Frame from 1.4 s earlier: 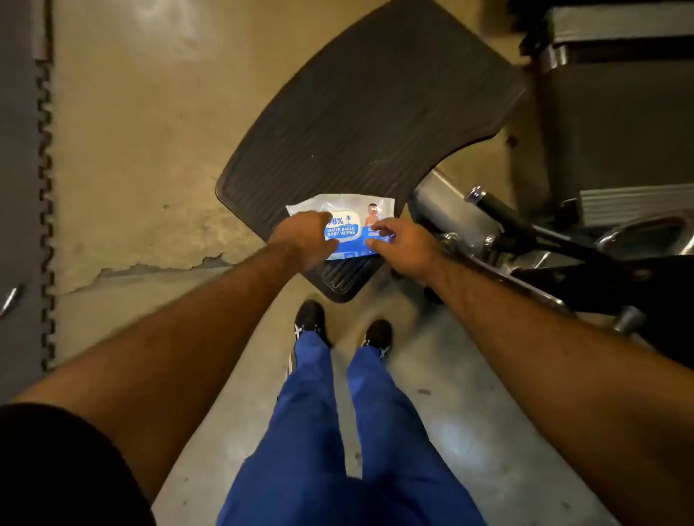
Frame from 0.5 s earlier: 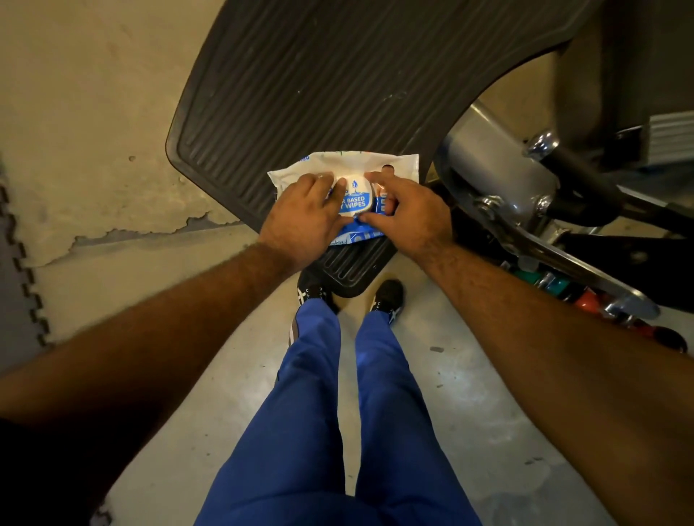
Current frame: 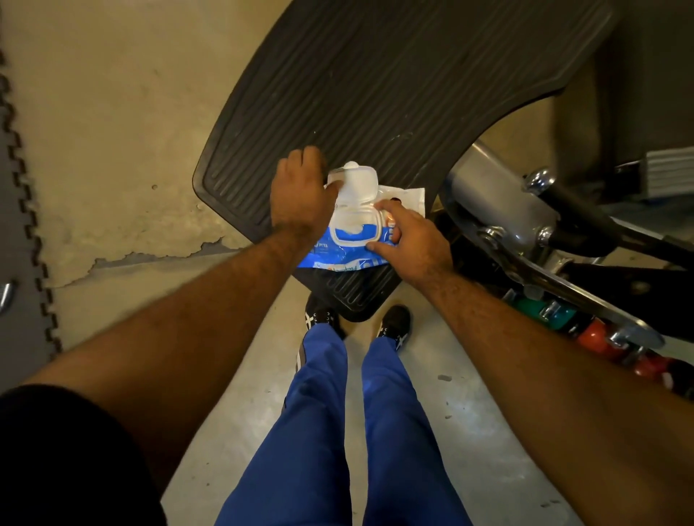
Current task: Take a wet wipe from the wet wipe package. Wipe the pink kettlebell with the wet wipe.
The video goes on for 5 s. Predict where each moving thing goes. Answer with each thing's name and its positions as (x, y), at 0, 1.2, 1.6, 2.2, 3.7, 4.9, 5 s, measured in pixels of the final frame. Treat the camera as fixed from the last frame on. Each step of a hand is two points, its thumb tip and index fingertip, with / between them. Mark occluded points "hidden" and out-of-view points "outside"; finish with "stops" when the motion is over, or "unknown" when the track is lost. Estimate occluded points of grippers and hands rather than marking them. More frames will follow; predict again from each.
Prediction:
white wet wipe: hidden hidden hidden hidden (683, 513) outside outside
left hand: (337, 176)/(322, 170) (364, 233)/(351, 229) (365, 228)/(358, 240) (344, 230)/(349, 243) outside outside outside
right hand: (366, 241)/(380, 203) (368, 238)/(382, 201) (369, 238)/(379, 198) (364, 236)/(379, 198) outside/(665, 494) outside outside

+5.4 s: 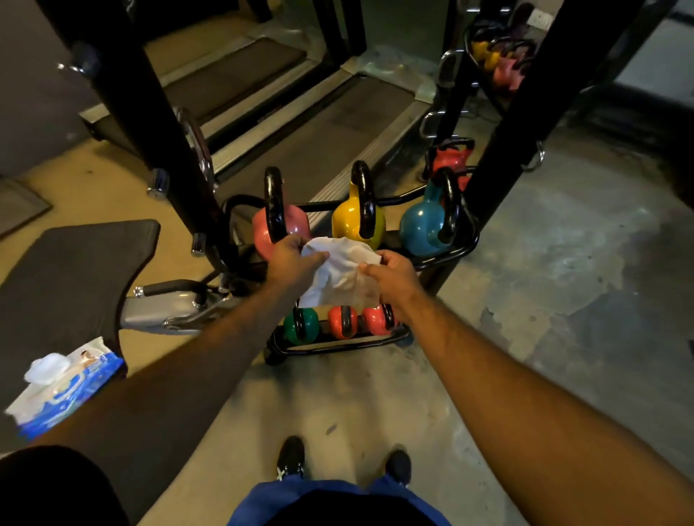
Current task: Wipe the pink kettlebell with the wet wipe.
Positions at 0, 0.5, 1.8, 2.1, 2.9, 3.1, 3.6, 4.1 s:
white wet wipe: (340, 272) (370, 280) (311, 216) (300, 179) (267, 170) (265, 167) (273, 166) (265, 173)
left hand: (326, 253)/(316, 251) (353, 263)/(359, 251) (286, 213)/(284, 206) (270, 190)/(266, 183) (270, 192)/(263, 175) (270, 192)/(263, 173) (267, 196)/(262, 177) (276, 217)/(267, 199)
right hand: (361, 264)/(361, 258) (374, 270)/(370, 249) (313, 213)/(305, 204) (304, 173)/(296, 169) (275, 173)/(265, 165) (275, 165)/(263, 164) (276, 166)/(267, 160) (271, 184)/(260, 172)

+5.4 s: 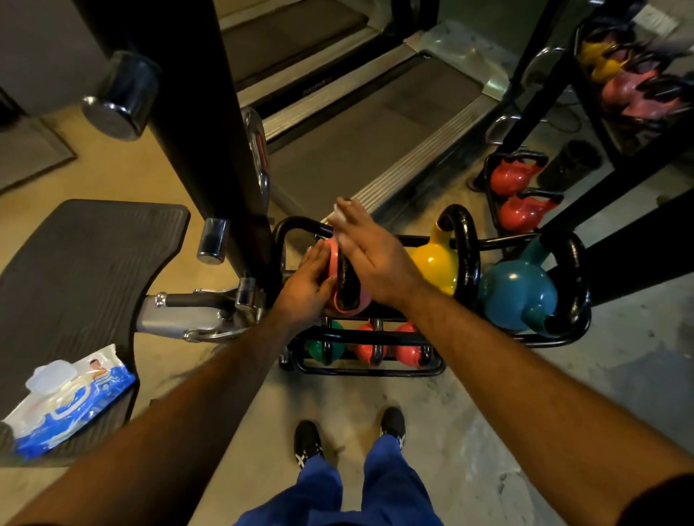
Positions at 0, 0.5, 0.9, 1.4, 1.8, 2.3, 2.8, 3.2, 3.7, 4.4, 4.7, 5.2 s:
white wet wipe: (338, 215) (343, 259) (346, 261) (337, 289) (338, 275) (332, 280) (337, 235) hidden hidden (344, 224) (348, 231) (339, 225)
left hand: (342, 270)/(332, 237) (347, 272)/(338, 241) (343, 281)/(337, 247) (347, 278)/(342, 249) (339, 268)/(336, 247) (341, 277)/(327, 244) (342, 276)/(329, 242) (339, 277)/(324, 242) (339, 277)/(324, 238) (340, 276)/(325, 239) (340, 273)/(327, 241) (339, 273)/(332, 242)
right hand: (341, 233)/(333, 211) (350, 277)/(335, 246) (345, 294)/(340, 251) (351, 328)/(328, 308) (345, 312)/(329, 293) (339, 283)/(334, 269) (336, 240)/(336, 229) (341, 264)/(332, 233) (345, 259)/(329, 226) (341, 244)/(331, 221) (343, 251)/(332, 218) (343, 307)/(326, 257)

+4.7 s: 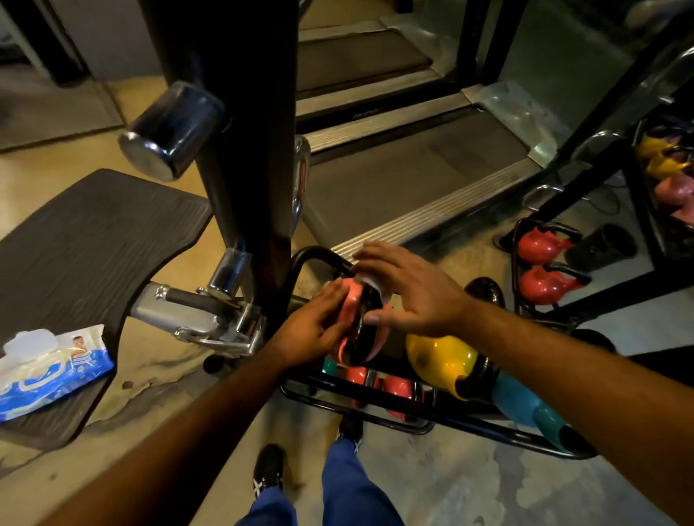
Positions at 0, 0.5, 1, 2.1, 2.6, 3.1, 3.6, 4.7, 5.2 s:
white wet wipe: (371, 284) (363, 278) (355, 327) (395, 354) (384, 326) (385, 324) (385, 318) (377, 283) (390, 256)
left hand: (351, 323)/(344, 282) (349, 325)/(350, 285) (352, 328)/(350, 287) (361, 334)/(362, 293) (356, 330)/(354, 291) (351, 331)/(356, 292) (357, 327)/(356, 284) stops
right hand: (361, 307)/(356, 264) (347, 370)/(340, 305) (351, 367)/(341, 315) (405, 344)/(396, 322) (381, 336)/(371, 304) (421, 288)/(367, 299) (449, 260)/(354, 289) (413, 230)/(358, 269) (424, 209)/(373, 261)

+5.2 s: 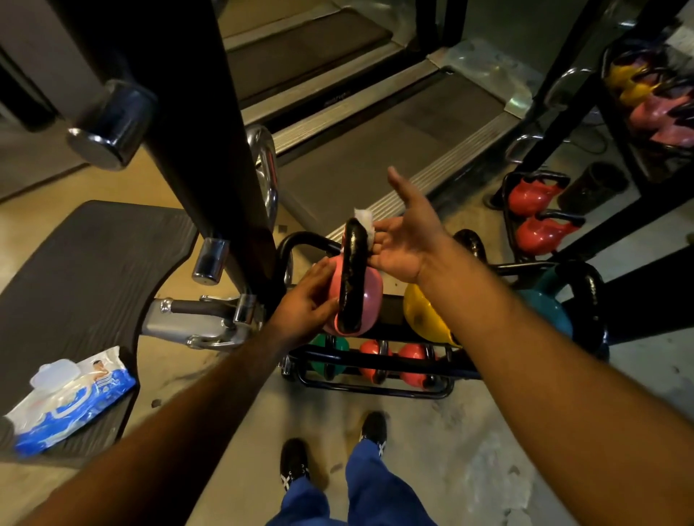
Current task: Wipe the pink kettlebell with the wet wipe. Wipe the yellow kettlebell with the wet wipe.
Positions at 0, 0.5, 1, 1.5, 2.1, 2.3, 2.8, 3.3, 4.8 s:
white wet wipe: (365, 224) (351, 233) (373, 253) (367, 297) (354, 299) (351, 305) (376, 259) (395, 282) (520, 227)
left hand: (351, 296)/(341, 256) (351, 299)/(341, 253) (349, 300)/(344, 260) (353, 301)/(343, 261) (347, 304)/(345, 264) (346, 304)/(344, 265) (348, 300)/(342, 262) (340, 301)/(339, 275) (467, 288)/(457, 276)
right hand: (386, 172)/(352, 233) (361, 175)/(344, 226) (413, 197)/(359, 246) (384, 232)/(341, 274) (364, 275)/(345, 267) (362, 306)/(349, 271) (378, 259)/(374, 247) (405, 280)/(409, 266) (533, 241)/(540, 206)

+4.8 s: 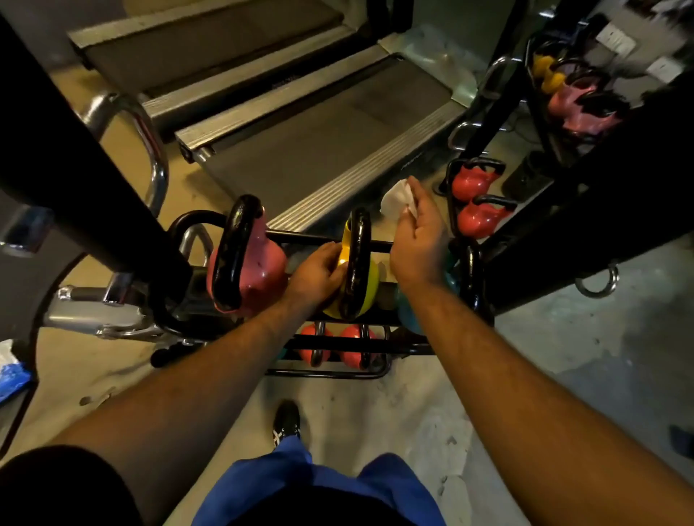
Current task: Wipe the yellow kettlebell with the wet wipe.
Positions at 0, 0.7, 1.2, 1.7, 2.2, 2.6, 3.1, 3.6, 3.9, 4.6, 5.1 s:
white wet wipe: (398, 200) (363, 204) (364, 204) (366, 214) (364, 220) (364, 216) (365, 254) (356, 276) (350, 288) (349, 263) (346, 250)
left hand: (356, 262)/(353, 252) (354, 261)/(347, 243) (347, 266)/(348, 245) (354, 262)/(350, 249) (353, 263)/(353, 246) (353, 261)/(356, 247) (355, 268)/(349, 264) (343, 271)/(348, 267) (337, 267)/(348, 261) (339, 279)/(346, 267) (352, 274)/(354, 260)
right hand: (409, 213)/(415, 179) (377, 207)/(358, 202) (361, 201)/(351, 197) (363, 226)/(355, 203) (358, 252)/(353, 217) (355, 256)/(355, 215) (359, 307)/(346, 260) (357, 339)/(334, 299) (356, 350)/(331, 314) (351, 320)/(333, 294) (342, 315)/(334, 286)

